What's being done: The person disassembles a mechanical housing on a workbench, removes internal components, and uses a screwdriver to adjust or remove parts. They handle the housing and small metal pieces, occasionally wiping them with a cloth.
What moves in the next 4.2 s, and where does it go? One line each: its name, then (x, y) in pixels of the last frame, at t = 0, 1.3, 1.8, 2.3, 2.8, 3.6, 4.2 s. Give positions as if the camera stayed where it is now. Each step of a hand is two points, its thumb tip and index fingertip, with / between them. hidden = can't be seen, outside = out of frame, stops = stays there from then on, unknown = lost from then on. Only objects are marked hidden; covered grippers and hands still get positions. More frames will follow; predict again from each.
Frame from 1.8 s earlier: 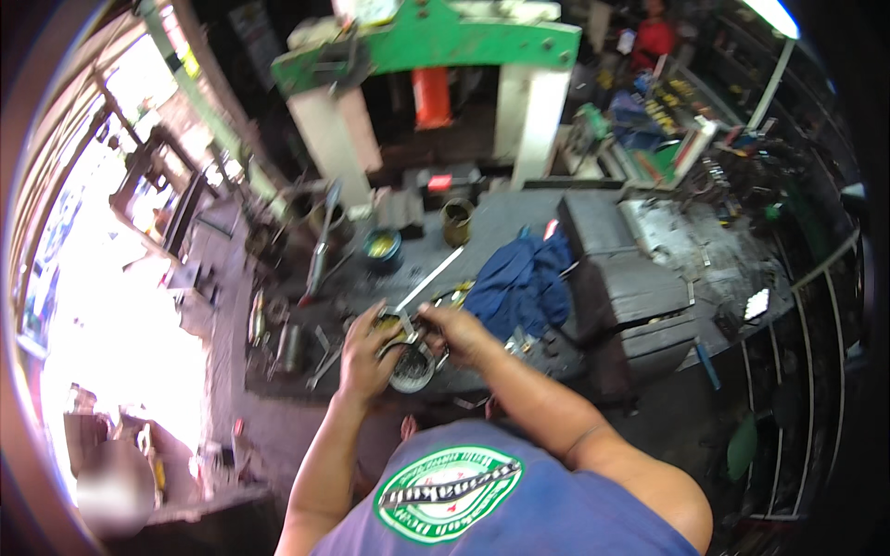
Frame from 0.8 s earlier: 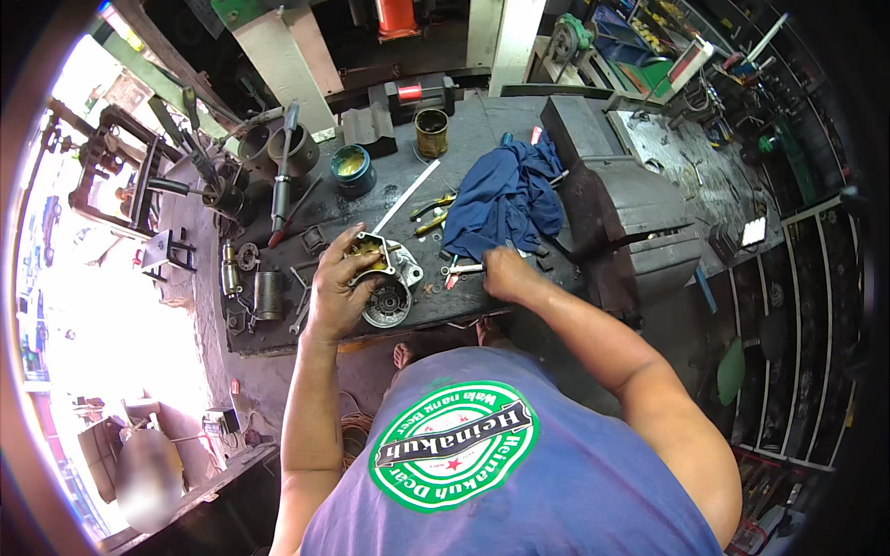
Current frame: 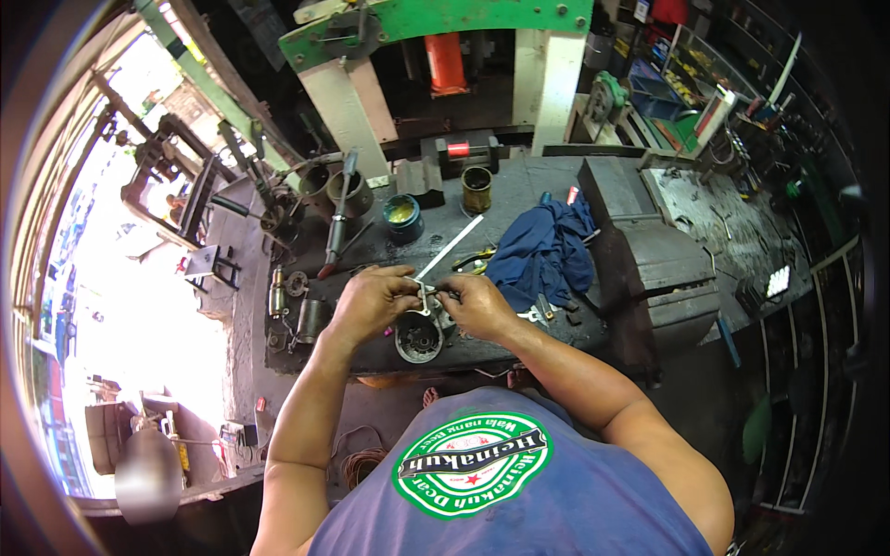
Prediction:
steel combination wrench: hidden (497, 316) (505, 278) (447, 291) (438, 301) (439, 303) (486, 291)
right hand: (438, 297)/(437, 288) (518, 315)/(517, 311) (514, 295)/(510, 282) (451, 314)/(450, 289) (438, 321)/(432, 305) (437, 329)/(441, 298) (481, 318)/(486, 292)

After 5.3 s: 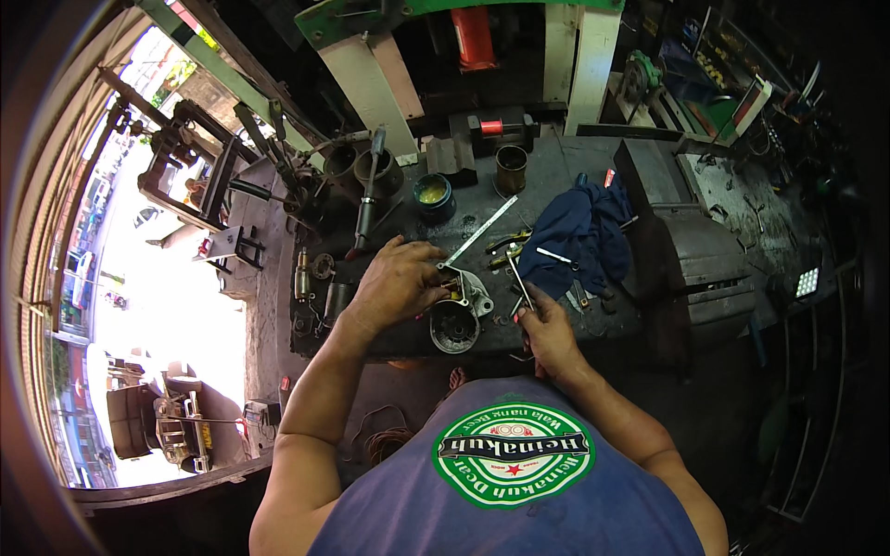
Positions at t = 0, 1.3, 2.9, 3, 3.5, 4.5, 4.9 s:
steel combination wrench: (521, 284) (570, 267) (516, 299) (516, 299) (576, 272) (506, 317) (484, 315)
small copper contact plate: hidden hidden hidden hidden (560, 289) (484, 319) (467, 332)
left hand: (443, 294)/(442, 279) (445, 286)/(444, 277) (498, 327)/(497, 331) (496, 325)/(495, 327) (460, 384)/(457, 372) (469, 328)/(471, 312) (464, 334)/(462, 322)
right hand: (518, 311)/(517, 285) (565, 294)/(561, 277) (530, 310)/(530, 303) (530, 310)/(530, 303) (560, 292)/(560, 289) (488, 329)/(486, 311) (482, 337)/(470, 317)

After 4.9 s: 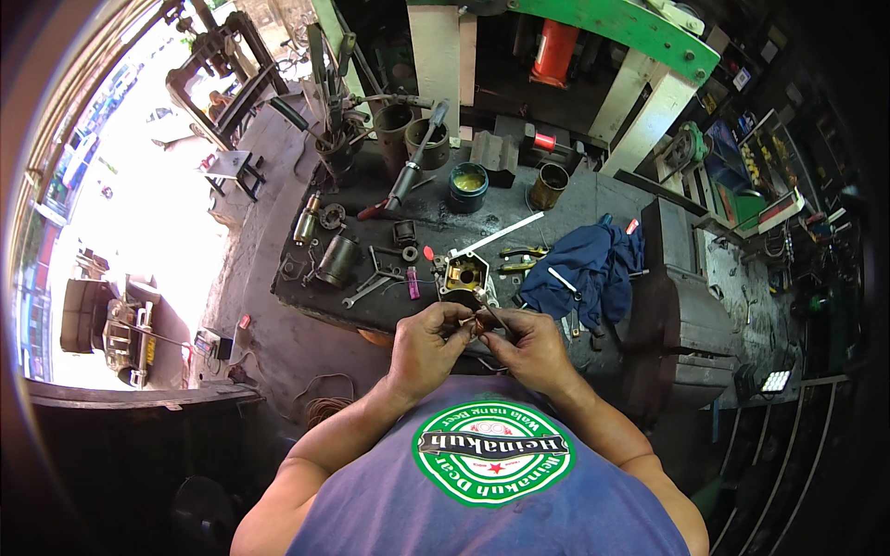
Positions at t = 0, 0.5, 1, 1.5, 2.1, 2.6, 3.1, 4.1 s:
silver starter motor housing: (464, 281) (464, 281) (464, 281) (474, 305) stops
steel combination wrench: (495, 316) (459, 314) (563, 288) (586, 321) (584, 312) (585, 321) (589, 320) (582, 315)
small copper contact plate: (473, 327) hidden hidden hidden hidden hidden hidden (471, 280)
left hand: (469, 327)/(470, 316) (442, 319)/(444, 306) (464, 272)/(476, 262) (469, 281)/(484, 271) (469, 274)/(474, 268) (465, 270)/(464, 262) (464, 275)/(468, 264) (466, 278)/(469, 268)
right hand: (487, 335)/(481, 313) (455, 327)/(452, 308) (535, 302)/(556, 280) (566, 332)/(578, 316) (569, 327)/(574, 312) (572, 336)/(574, 323) (578, 333)/(579, 322) (568, 335)/(570, 322)

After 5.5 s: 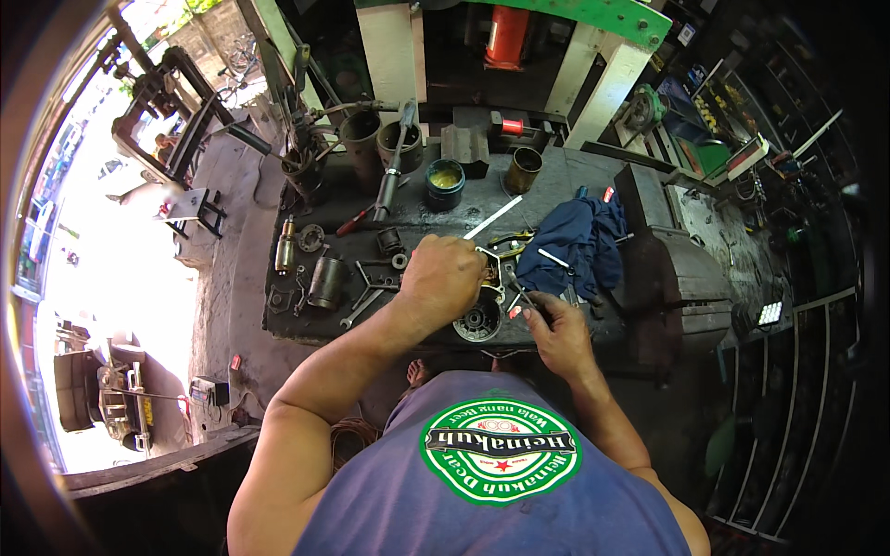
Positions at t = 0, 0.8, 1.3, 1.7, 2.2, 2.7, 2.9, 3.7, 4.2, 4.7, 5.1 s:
steel combination wrench: (524, 295) (544, 281) (546, 293) (545, 294) (544, 294) (542, 298) (535, 294) (528, 290) (506, 266) hidden hidden
right hand: (525, 311)/(526, 296) (537, 295)/(531, 291) (541, 305)/(534, 300) (541, 305)/(533, 302) (536, 308)/(530, 304) (535, 309)/(530, 305) (528, 308)/(523, 304) (521, 302)/(515, 298) (492, 278)/(488, 273) (484, 274)/(478, 267) (481, 276)/(477, 270)

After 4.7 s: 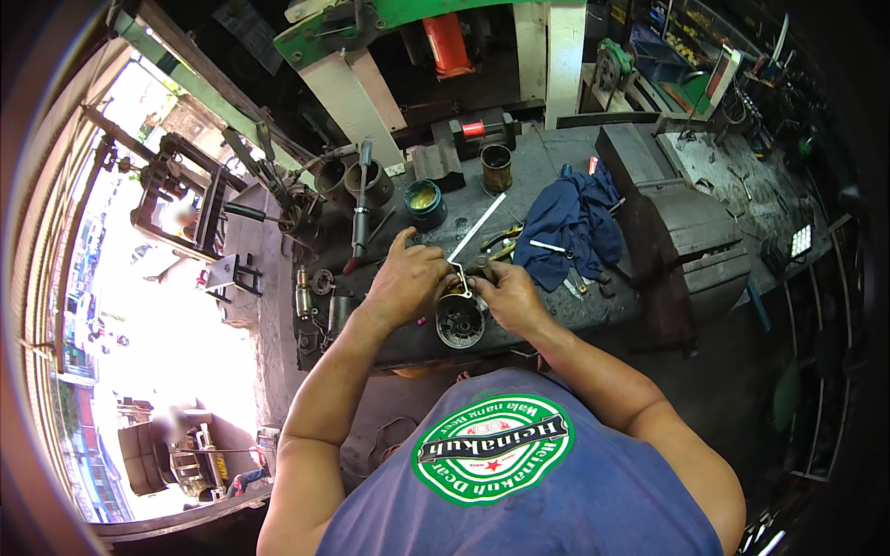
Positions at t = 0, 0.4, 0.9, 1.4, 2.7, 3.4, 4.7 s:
steel combination wrench: hidden hidden hidden hidden (542, 280) (570, 281) (570, 281)
left hand: (451, 283)/(447, 274) (443, 291)/(447, 282) (442, 287)/(443, 278) (450, 287)/(451, 273) (449, 284)/(448, 274) (467, 303)/(452, 280) (474, 299)/(457, 280)
right hand: (470, 280)/(465, 275) (466, 283)/(463, 278) (466, 277)/(463, 275) (469, 278)/(466, 276) (554, 290)/(547, 276) (547, 303)/(547, 294) (476, 275)/(468, 270)

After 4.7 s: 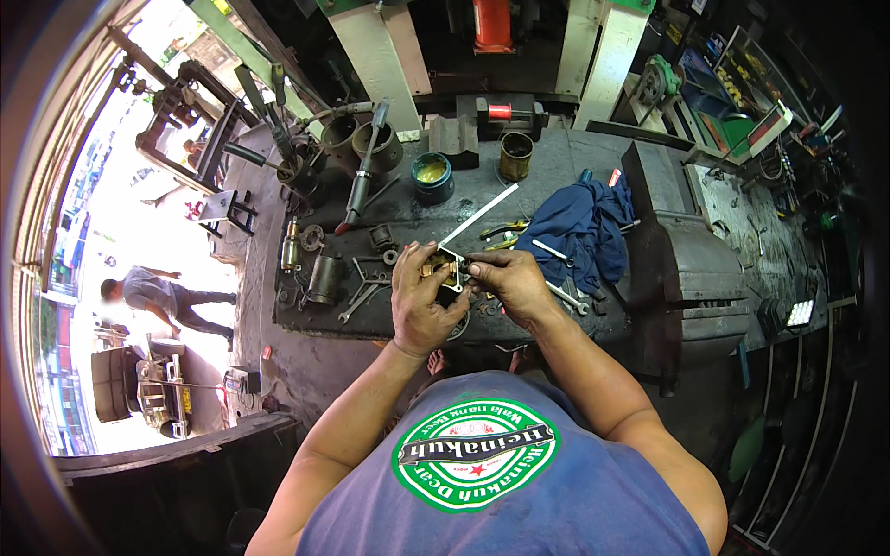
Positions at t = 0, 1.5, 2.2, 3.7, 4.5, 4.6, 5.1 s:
right hand: (470, 266)/(463, 258) (533, 316)/(532, 307) (474, 269)/(470, 263) (474, 263)/(475, 272) (472, 269)/(476, 279) (471, 268)/(476, 279) (472, 271)/(470, 260)

